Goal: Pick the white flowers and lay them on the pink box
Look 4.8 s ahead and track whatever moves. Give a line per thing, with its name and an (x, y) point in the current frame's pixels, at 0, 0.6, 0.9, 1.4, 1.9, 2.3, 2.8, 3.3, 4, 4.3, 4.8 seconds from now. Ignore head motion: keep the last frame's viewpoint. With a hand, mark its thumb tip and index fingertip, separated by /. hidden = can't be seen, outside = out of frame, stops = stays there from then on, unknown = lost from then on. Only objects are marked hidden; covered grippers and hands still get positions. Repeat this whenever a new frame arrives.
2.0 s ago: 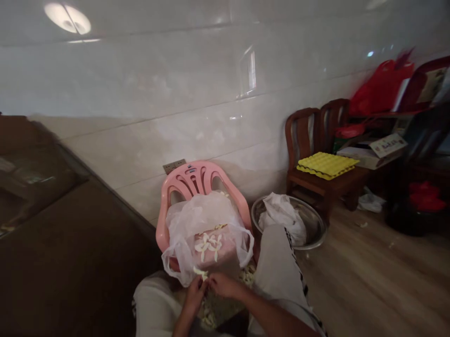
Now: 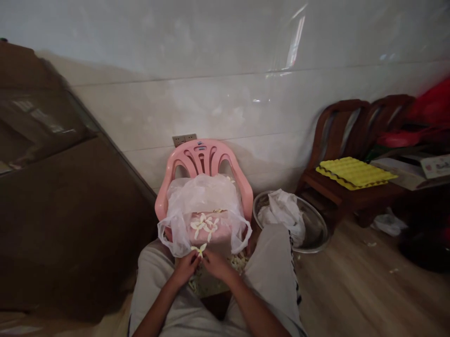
left hand: (203, 255)/(200, 261) (202, 253)/(201, 260) (203, 255)/(203, 262) (200, 252)/(200, 261) (197, 248)/(199, 253) (198, 250)/(199, 250) (197, 249)/(200, 250) (198, 249)/(201, 250) (185, 242)/(186, 247) stops
right hand: (203, 259)/(199, 257) (200, 251)/(200, 246) (201, 251)/(201, 252) (201, 251)/(203, 253) (195, 257)/(200, 259) (195, 254)/(199, 259) (196, 252)/(199, 260) (199, 251)/(201, 258) (208, 242)/(208, 248) (208, 241)/(208, 247) (211, 237)/(211, 245)

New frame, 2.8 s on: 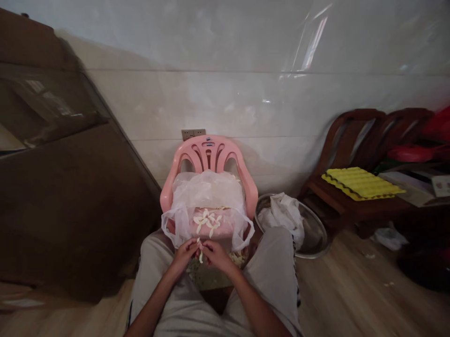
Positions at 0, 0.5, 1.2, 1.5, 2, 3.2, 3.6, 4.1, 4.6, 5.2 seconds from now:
white flower cluster: (200, 250) (201, 248) (196, 240) (196, 239) (199, 236) (202, 238) (201, 242) (197, 244) (198, 244) (202, 240)
left hand: (200, 242)/(202, 244) (201, 243)/(202, 244) (189, 235)/(189, 239) (187, 235)/(188, 239) (187, 233)/(188, 239) (187, 236)/(189, 240) (189, 239)/(190, 238) (188, 240)/(189, 237) (188, 240)/(189, 237) (189, 239)/(192, 245)
right hand: (199, 245)/(201, 253) (201, 245)/(203, 252) (210, 237)/(210, 243) (211, 236)/(210, 242) (215, 232)/(214, 240) (221, 231)/(219, 238) (214, 233)/(210, 238) (203, 247)/(203, 241) (202, 250)/(200, 242) (215, 231)/(214, 244)

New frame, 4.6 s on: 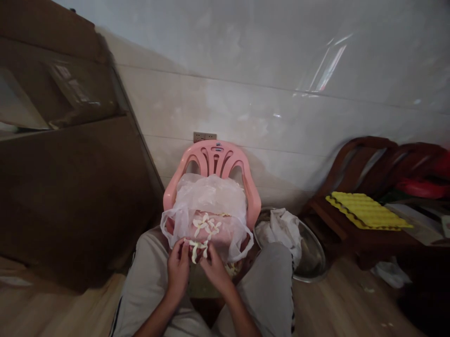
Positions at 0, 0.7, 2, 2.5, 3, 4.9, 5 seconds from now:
white flower cluster: (198, 248) (202, 245) (197, 255) (202, 255) (202, 257) (180, 246) (183, 248)
left hand: (188, 242)/(189, 239) (190, 241)/(191, 247) (194, 248)/(193, 247) (198, 244)/(198, 248) (201, 245)/(199, 247) (177, 240)/(176, 244) unknown
right hand: (200, 254)/(199, 246) (216, 237)/(213, 251) (212, 246)/(207, 244) (207, 243)/(203, 248) (202, 245)/(199, 255) (233, 237)/(227, 241) unknown

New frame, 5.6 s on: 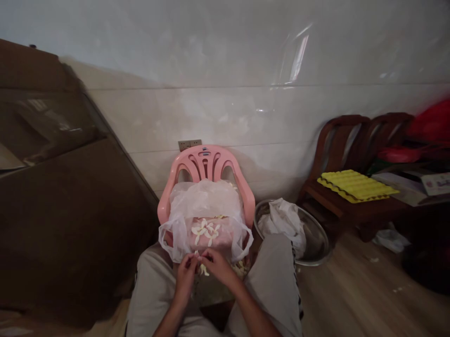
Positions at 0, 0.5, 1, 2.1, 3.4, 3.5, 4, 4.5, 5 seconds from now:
white flower cluster: (202, 266) (204, 266) (203, 266) (194, 259) (202, 264) (202, 264) (201, 262) (193, 261) (199, 262)
left hand: (199, 254)/(199, 258) (200, 254)/(200, 257) (200, 254)/(201, 257) (189, 251)/(191, 255) (200, 252)/(202, 255) (201, 252)/(202, 255) (194, 253)/(196, 255) (188, 251)/(190, 256) (194, 251)/(196, 256)
right hand: (200, 257)/(200, 261) (200, 256)/(200, 261) (200, 256)/(199, 261) (224, 236)/(222, 245) (200, 255)/(199, 264) (200, 255)/(200, 264) (204, 249)/(204, 258) (220, 240)/(219, 248) (203, 249)/(201, 256)

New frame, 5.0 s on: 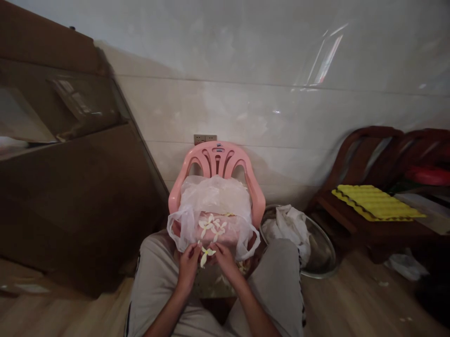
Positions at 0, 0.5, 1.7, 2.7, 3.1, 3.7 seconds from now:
right hand: (211, 242)/(207, 249) (207, 246)/(207, 255) (207, 247)/(206, 255) (207, 248)/(207, 256) stops

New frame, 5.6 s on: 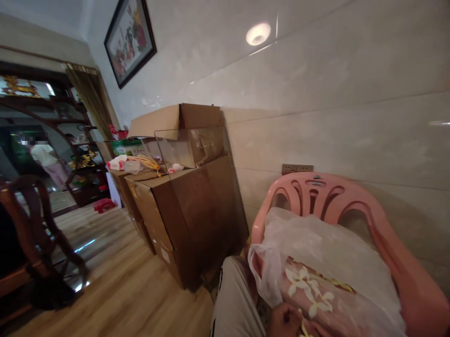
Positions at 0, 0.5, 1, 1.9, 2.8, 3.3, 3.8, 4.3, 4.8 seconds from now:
white flower cluster: (304, 329) (309, 335) outside (309, 328) (296, 305) (308, 326) (310, 326) (310, 329) (307, 329)

